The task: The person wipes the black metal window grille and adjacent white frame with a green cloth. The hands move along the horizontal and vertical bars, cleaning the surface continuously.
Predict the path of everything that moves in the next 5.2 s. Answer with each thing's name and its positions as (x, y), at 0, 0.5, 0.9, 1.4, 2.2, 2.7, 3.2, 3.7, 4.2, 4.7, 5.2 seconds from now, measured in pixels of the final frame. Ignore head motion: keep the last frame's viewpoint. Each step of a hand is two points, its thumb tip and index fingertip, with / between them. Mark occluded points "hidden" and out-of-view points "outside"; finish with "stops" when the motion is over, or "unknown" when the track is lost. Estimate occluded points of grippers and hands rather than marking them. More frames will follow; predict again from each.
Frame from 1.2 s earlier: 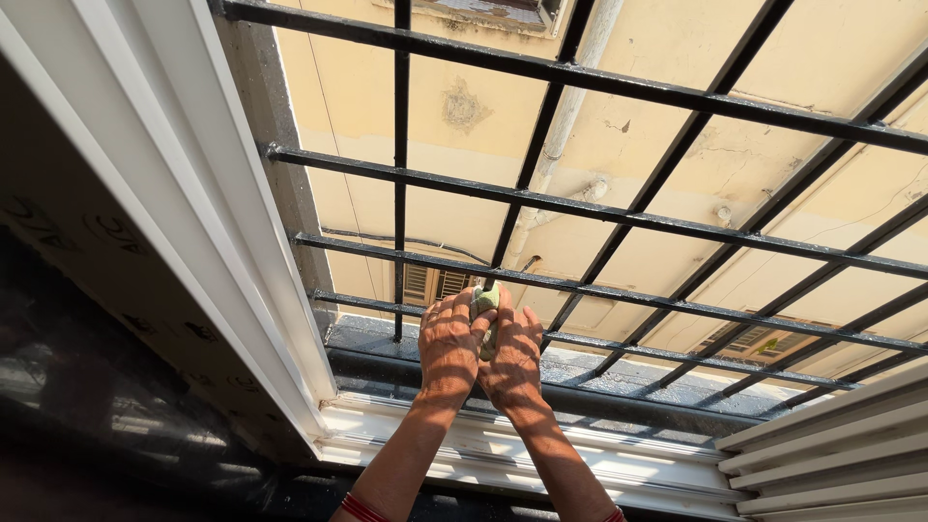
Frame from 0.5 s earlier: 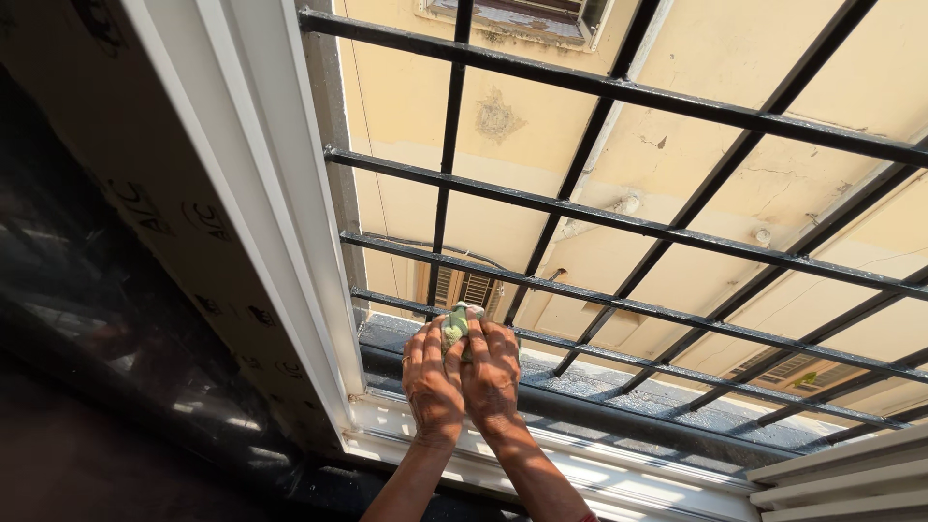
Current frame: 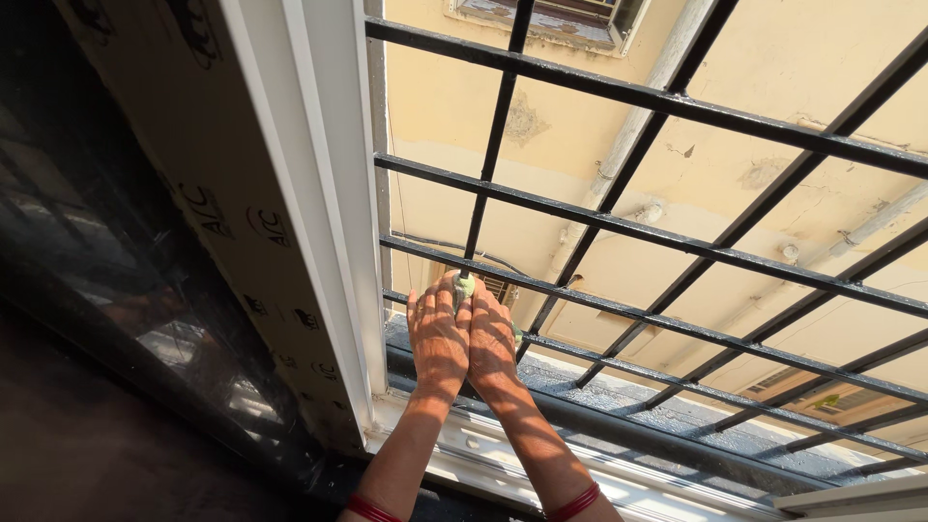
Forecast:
green cloth: (467, 296) (458, 312) (432, 308) (480, 325) (534, 333) (596, 354) (661, 382) (635, 381) (630, 392) (638, 404) (703, 421)
left hand: (467, 303)/(449, 277) (454, 328)/(438, 306) (413, 328)/(396, 315) (465, 339)/(456, 323) (515, 350)/(502, 340) (574, 371)/(566, 357) (641, 399)/(624, 373) (625, 419)/(636, 379) (621, 404)/(624, 375) (630, 429)/(636, 400) (674, 448)/(685, 423)
right hand: (462, 303)/(464, 284) (466, 336)/(465, 307) (416, 344)/(409, 299) (475, 352)/(464, 314) (533, 357)/(520, 324) (597, 379)/(582, 341) (662, 400)/(661, 372) (641, 408)/(642, 368) (648, 412)/(641, 373) (653, 426)/(646, 395) (706, 437)/(699, 418)

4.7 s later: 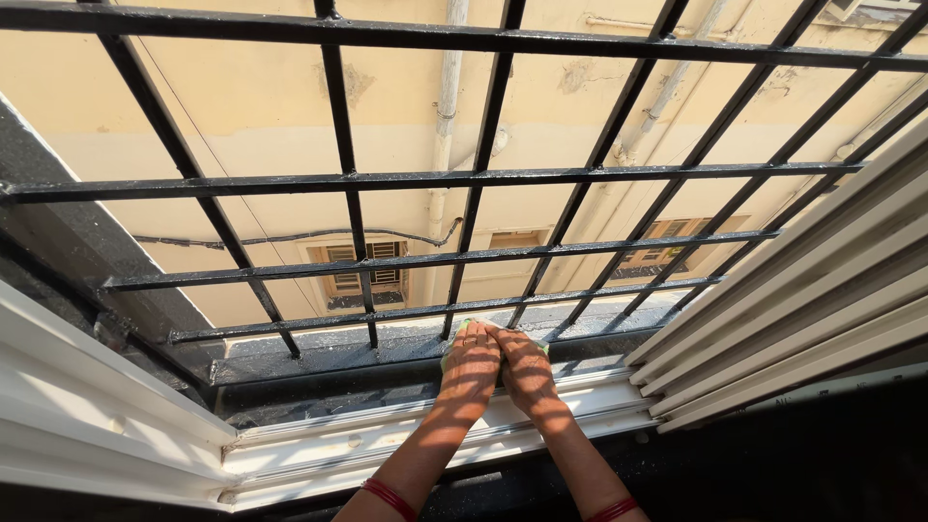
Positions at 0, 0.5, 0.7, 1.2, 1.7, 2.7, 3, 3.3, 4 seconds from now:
green cloth: (489, 335) (543, 330) (544, 330) (550, 329) (572, 332) (521, 336) (487, 334) (464, 337) (359, 349)
left hand: (490, 359)/(489, 330) (526, 363)/(530, 337) (530, 362)/(535, 332) (557, 366)/(552, 341) (561, 365)/(563, 336) (513, 367)/(515, 341) (478, 365)/(479, 339) (453, 370)/(455, 343) (342, 379)/(346, 356)
right hand: (502, 351)/(489, 326) (547, 344)/(538, 329) (548, 344)/(540, 325) (553, 354)/(554, 327) (562, 359)/(571, 334) (521, 358)/(521, 328) (497, 362)/(487, 333) (475, 367)/(463, 334) (376, 371)/(354, 349)

